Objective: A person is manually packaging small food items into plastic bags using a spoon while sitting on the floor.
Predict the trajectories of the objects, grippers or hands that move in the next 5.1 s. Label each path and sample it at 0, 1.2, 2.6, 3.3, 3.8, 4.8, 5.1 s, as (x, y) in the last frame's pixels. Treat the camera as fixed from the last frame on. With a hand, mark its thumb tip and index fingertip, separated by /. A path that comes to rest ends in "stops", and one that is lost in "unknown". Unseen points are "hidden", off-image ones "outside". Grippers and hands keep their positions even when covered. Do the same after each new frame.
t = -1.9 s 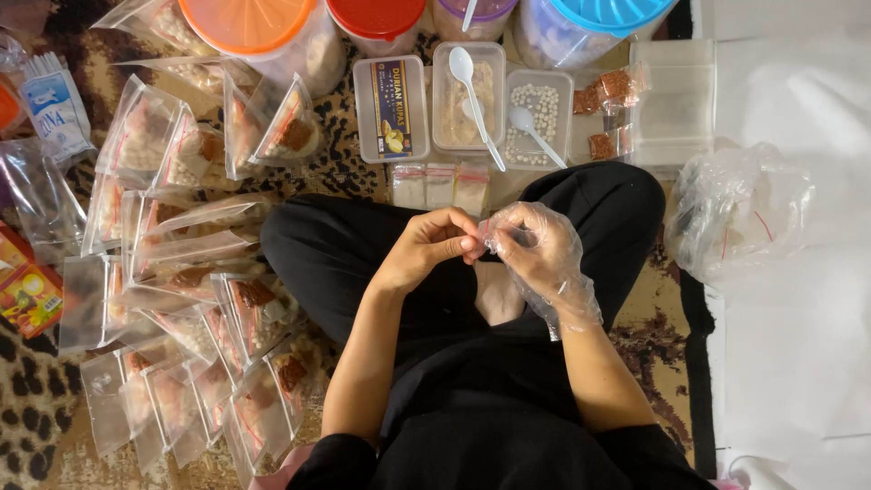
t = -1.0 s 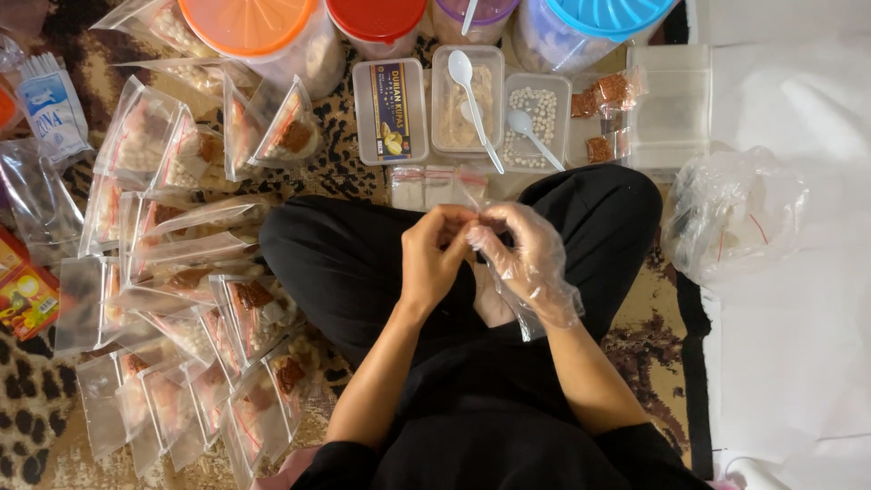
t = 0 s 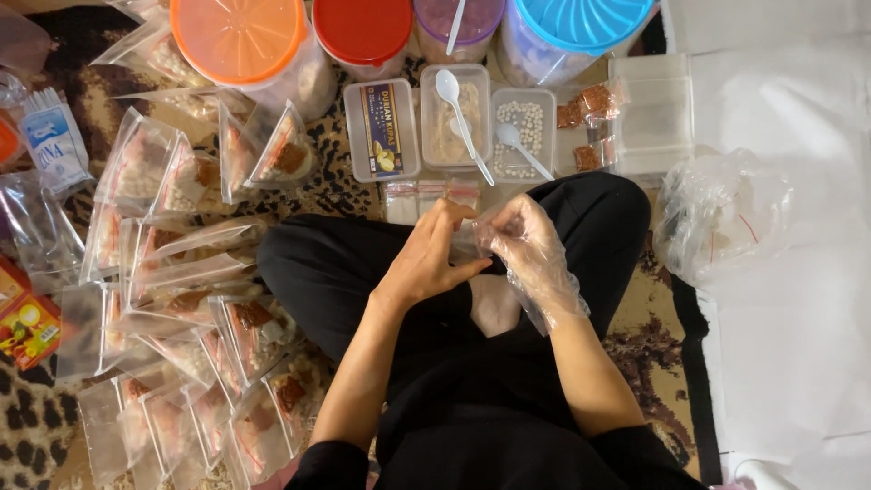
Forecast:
small clear zip bag: (471, 238) (475, 230) (365, 143) (373, 145) (375, 145) (392, 132) (399, 130)
clear rectangular container lid: (455, 116) (455, 116) (455, 116) (454, 111) (450, 107) outside outside
white plastic spoon: (456, 109) (456, 109) (523, 126) (504, 117) stops
left hand: (486, 261)/(476, 212) (481, 252)/(480, 222) (364, 135)/(362, 131) (376, 140)/(373, 136) (376, 138)/(373, 135) (389, 131)/(389, 118) (398, 135)/(392, 117)
right hand: (476, 227)/(492, 223) (476, 236)/(487, 205) (525, 137)/(533, 123) (453, 153)/(451, 155) (450, 154)/(455, 150) (515, 82)/(516, 62) (478, 158)/(479, 161)

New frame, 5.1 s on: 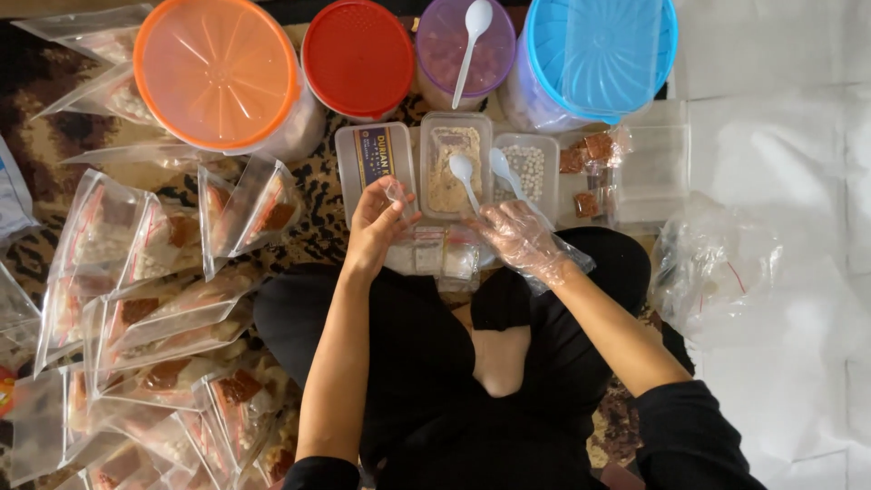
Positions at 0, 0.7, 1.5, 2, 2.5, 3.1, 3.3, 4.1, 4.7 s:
small clear zip bag: (399, 195) (396, 196) (404, 199) (405, 198) (403, 198) (411, 201) (415, 203) (420, 204) (411, 198)
white plastic spoon: (468, 184) (458, 152) (465, 199) (472, 187) (484, 186) (490, 193) (498, 191) (454, 200) (489, 190)
left hand: (399, 203)/(391, 179) (412, 205)/(395, 181) (422, 207)/(402, 178) (420, 207)/(402, 176) (420, 206)/(404, 178) (430, 210)/(416, 182) (431, 212)/(419, 185) (435, 212)/(420, 183) (428, 207)/(409, 179)
right hand: (483, 225)/(483, 227) (458, 157)/(448, 147) (472, 226)/(464, 214) (474, 211)/(465, 201) (486, 206)/(477, 196) (504, 176)/(492, 183) (525, 178)/(507, 184) (443, 211)/(440, 206) (509, 178)/(496, 184)

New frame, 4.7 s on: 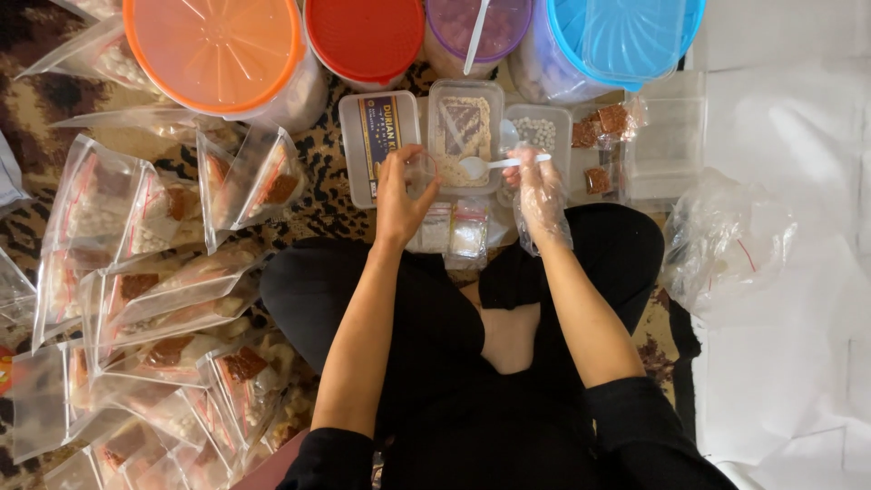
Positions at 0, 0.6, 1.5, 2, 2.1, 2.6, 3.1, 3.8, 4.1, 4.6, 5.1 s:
white plastic spoon: (501, 163) (482, 166) (513, 160) (461, 177) (478, 163) (507, 162) (487, 158) (492, 167) (507, 163) (465, 176) (512, 164)
right hand: (525, 149)/(510, 156) (498, 150)/(487, 158) (548, 146)/(528, 152) (462, 169)/(462, 158) (496, 150)/(484, 149) (540, 147)/(521, 155) (509, 142)/(497, 150) (519, 157)/(506, 160) (542, 153)/(525, 157) (467, 172)/(466, 169) (532, 152)/(518, 157)

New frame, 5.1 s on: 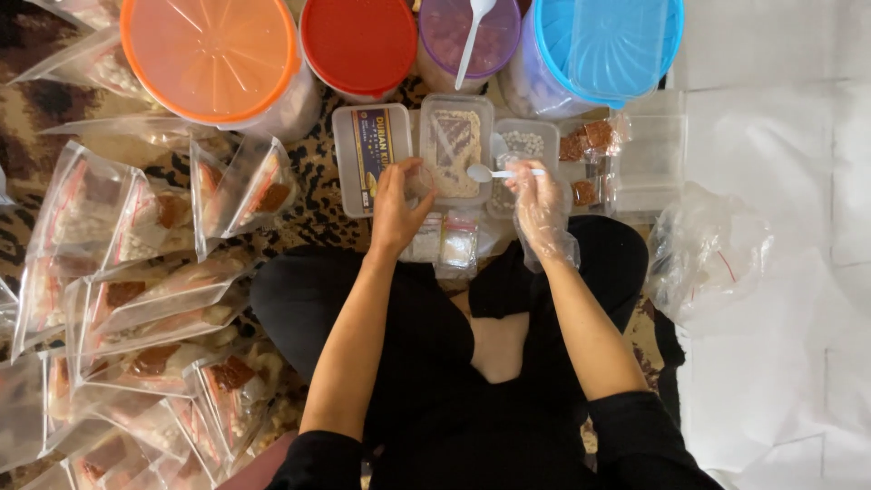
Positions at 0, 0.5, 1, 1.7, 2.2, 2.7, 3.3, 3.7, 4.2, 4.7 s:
small clear zip bag: (421, 182) (421, 181) (425, 182) (413, 174) (421, 181) (420, 180) (421, 180) (421, 181) (419, 174) (438, 190)
white plastic spoon: (502, 174) (505, 176) (467, 176) (486, 175) (509, 170) (472, 173) (489, 176) (470, 171) (485, 164) (458, 158)
left hand: (437, 195)/(421, 163) (434, 194)/(422, 163) (440, 196)/(425, 163) (432, 182)/(409, 153) (438, 193)/(423, 162) (435, 193)/(420, 161) (435, 192)/(418, 159) (438, 194)/(421, 161) (438, 184)/(422, 153) (425, 178)/(427, 179)
right hand: (522, 163)/(508, 168) (542, 160)/(521, 167) (481, 159)/(472, 167) (512, 163)/(500, 168) (550, 155)/(528, 160) (491, 164)/(480, 168) (524, 162)/(508, 167) (486, 155)/(477, 163) (498, 180)/(501, 171) (492, 201)/(506, 207)

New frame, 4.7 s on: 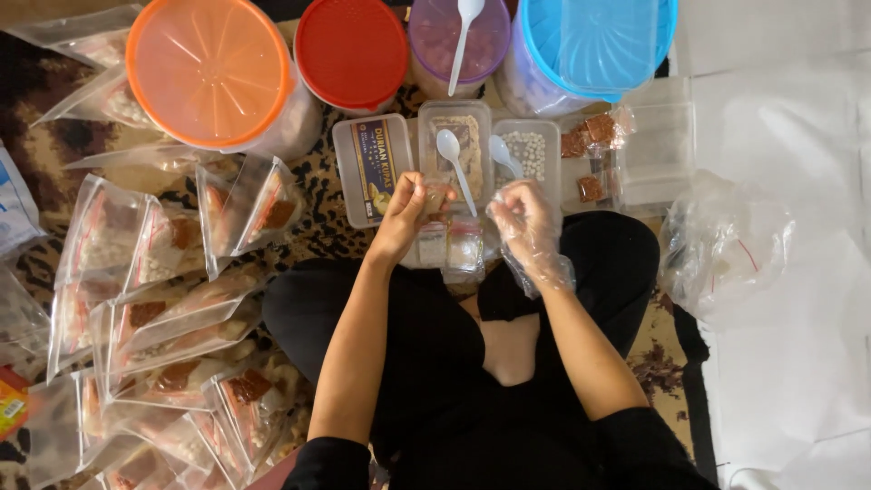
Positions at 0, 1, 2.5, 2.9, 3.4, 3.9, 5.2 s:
small clear zip bag: (434, 196) (440, 203) (449, 228) (479, 259) (495, 301) (495, 312) (489, 300)
left hand: (420, 185)/(423, 185) (431, 188)/(436, 189) (432, 218)/(442, 215) (492, 280)/(488, 246) (507, 323)/(510, 322) (512, 334)/(509, 318) (490, 297)/(489, 292)
right hand: (490, 203)/(504, 208) (454, 207)/(460, 146) (459, 218)/(466, 220) (499, 249)/(510, 257) (529, 295)/(530, 306) (524, 308)/(526, 322) (499, 300)/(502, 299)

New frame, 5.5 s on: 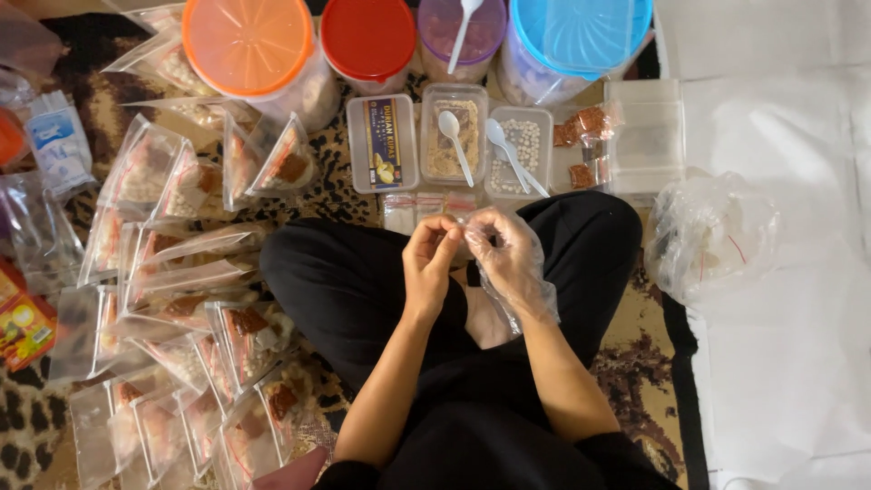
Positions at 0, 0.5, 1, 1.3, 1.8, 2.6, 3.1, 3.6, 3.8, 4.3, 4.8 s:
small clear zip bag: (463, 240) (468, 242) (455, 231) (512, 100) outside stops
clear rectangular container lid: (591, 20) (591, 20) (591, 20) (591, 20) outside (589, 78) (452, 126) (450, 125) stops
left hand: (459, 228)/(456, 228) (476, 248)/(470, 237) (435, 231)/(439, 225) (383, 189)/(387, 182) (387, 177)/(393, 175) stops
right hand: (465, 231)/(469, 227) (465, 228)/(479, 227) (457, 233)/(465, 222) (509, 112)/(525, 90) outside (592, 135)/(613, 120) (475, 156)/(497, 127) (472, 156)/(474, 140) (461, 151)/(452, 137) (439, 148)/(437, 149) (430, 226)/(430, 222)

